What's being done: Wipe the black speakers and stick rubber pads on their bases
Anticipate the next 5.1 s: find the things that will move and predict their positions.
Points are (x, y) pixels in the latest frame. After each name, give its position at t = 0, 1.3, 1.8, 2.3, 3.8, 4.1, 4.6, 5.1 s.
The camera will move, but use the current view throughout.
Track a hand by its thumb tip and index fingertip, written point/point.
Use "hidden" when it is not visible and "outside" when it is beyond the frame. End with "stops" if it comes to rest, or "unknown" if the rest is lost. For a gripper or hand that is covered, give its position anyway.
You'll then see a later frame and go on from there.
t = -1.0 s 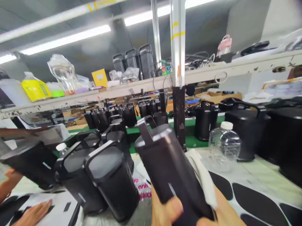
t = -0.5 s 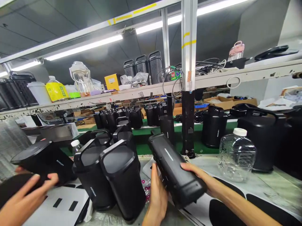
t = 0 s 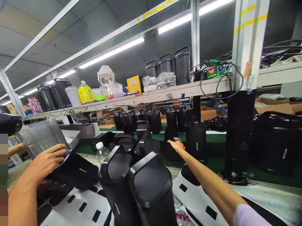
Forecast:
black speaker with handle: (172, 139) (165, 144) stops
black speaker with handle: (196, 140) (197, 142) (265, 214) outside (275, 209) (257, 191) (251, 188) (279, 216)
white wiping cloth: (177, 139) (208, 121) outside outside outside stops
left hand: (59, 138)/(67, 141) outside/(196, 217) (212, 206)/(204, 187) outside/(225, 202) outside/(212, 163) (280, 225)/(201, 152) (268, 219)/(202, 152) outside/(241, 187)
right hand: (168, 140)/(170, 139) (202, 115)/(203, 116) outside outside/(275, 194) outside outside outside unknown

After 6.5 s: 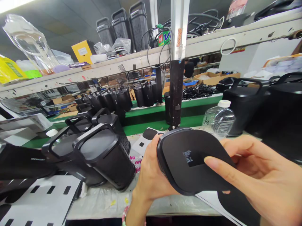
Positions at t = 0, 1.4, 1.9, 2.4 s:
left hand: (191, 189)/(154, 136) (189, 179)/(157, 134) (189, 180)/(156, 136) (190, 182)/(156, 135)
right hand: (204, 159)/(221, 158) (204, 158)/(218, 153) stops

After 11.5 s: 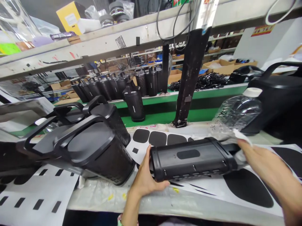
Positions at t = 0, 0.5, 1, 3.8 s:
black speaker with handle: (191, 159) (187, 163) hidden (179, 167)
white wiping cloth: (242, 142) (226, 144) (156, 159) (215, 154)
left hand: (166, 181)/(148, 145) (168, 196)/(147, 152) unknown
right hand: (236, 139)/(239, 153) (223, 144)/(219, 153) (152, 174)/(146, 154) (213, 164)/(204, 157)

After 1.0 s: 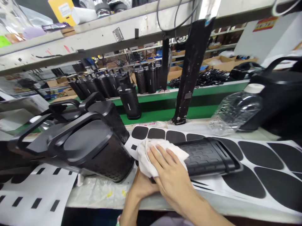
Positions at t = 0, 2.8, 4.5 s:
white wiping cloth: (156, 156) (215, 150) (261, 197)
right hand: (151, 170)/(146, 151) (212, 160)/(203, 153) (292, 194)/(262, 180)

